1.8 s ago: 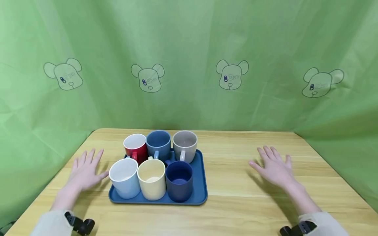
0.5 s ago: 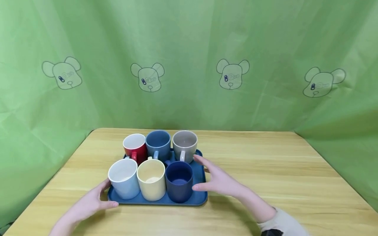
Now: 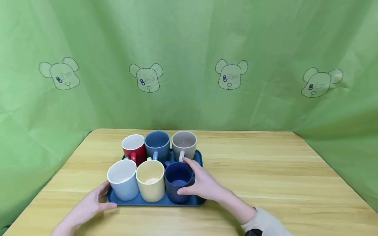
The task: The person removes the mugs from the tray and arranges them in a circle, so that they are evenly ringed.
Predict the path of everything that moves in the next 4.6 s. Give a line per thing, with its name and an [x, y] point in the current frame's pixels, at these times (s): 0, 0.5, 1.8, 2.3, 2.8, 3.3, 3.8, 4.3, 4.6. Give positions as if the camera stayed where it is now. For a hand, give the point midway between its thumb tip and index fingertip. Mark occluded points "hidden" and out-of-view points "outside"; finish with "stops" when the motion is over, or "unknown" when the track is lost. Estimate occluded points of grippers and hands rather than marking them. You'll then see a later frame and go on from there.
navy blue mug: [178, 182] [178, 182] [232, 162] [248, 153] [250, 151] [252, 150] stops
right hand: [190, 172] [186, 174] [240, 155] [258, 145] [260, 143] [266, 142] [263, 134] [209, 156] [184, 162]

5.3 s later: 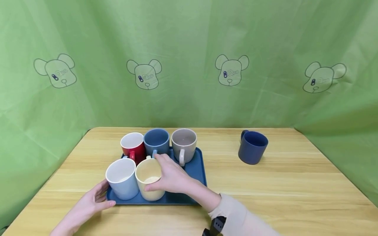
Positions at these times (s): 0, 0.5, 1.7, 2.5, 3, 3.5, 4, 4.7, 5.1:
pale yellow mug: [151, 180] [150, 180] [194, 188] [231, 165] [232, 162] [237, 159] stops
right hand: [159, 168] [157, 171] [201, 179] [239, 156] [242, 154] [253, 153] [255, 151] [248, 145] [199, 159]

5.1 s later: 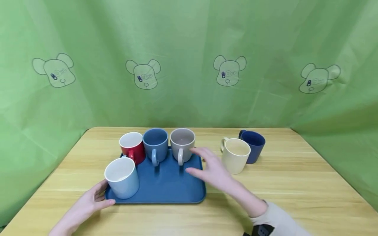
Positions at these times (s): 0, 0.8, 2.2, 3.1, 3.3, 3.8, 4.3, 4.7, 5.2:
light blue mug with white interior: [122, 178] [122, 178] [121, 178] [132, 183] [140, 185] [181, 186] [234, 184] [269, 181] [280, 166]
right hand: [197, 158] [141, 168] [128, 170] [140, 172] [149, 174] [188, 176] [242, 173] [278, 169] [291, 155]

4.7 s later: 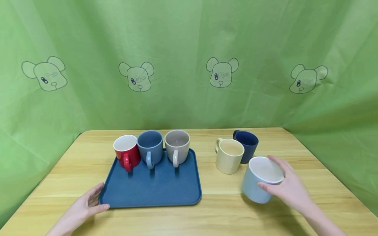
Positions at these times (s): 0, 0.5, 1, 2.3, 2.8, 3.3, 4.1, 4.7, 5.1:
light blue mug with white interior: [262, 180] [273, 165] [268, 160] stops
gray mug: [177, 146] [177, 146] [177, 146] [177, 146] [177, 146] [177, 146] [177, 148] [184, 156] [201, 160]
right hand: [271, 168] [283, 153] [278, 150] [250, 136] [209, 148] [187, 157] [186, 159] [201, 169] [220, 177]

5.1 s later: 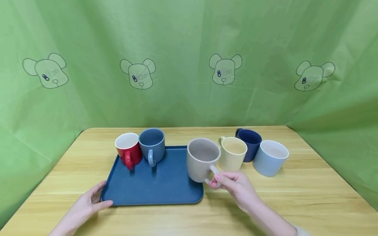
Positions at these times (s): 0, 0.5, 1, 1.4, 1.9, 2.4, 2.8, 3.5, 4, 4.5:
gray mug: [203, 160] [225, 172] [232, 176] [234, 175] stops
right hand: [222, 177] [243, 192] [247, 196] [247, 194] [248, 192] [257, 188] [258, 165] [187, 139] [165, 149] [156, 158]

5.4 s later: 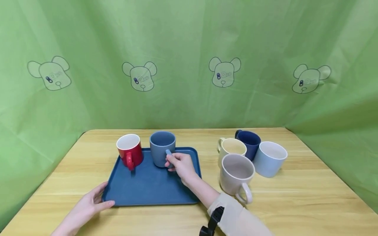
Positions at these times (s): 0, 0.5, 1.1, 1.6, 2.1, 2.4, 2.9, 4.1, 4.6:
slate blue mug: [162, 149] [171, 153] [194, 145] [239, 137] [277, 146] [287, 154] [282, 174] [271, 185] [272, 185]
right hand: [176, 157] [187, 164] [215, 164] [267, 163] [309, 170] [318, 180] [307, 197] [291, 203] [291, 205]

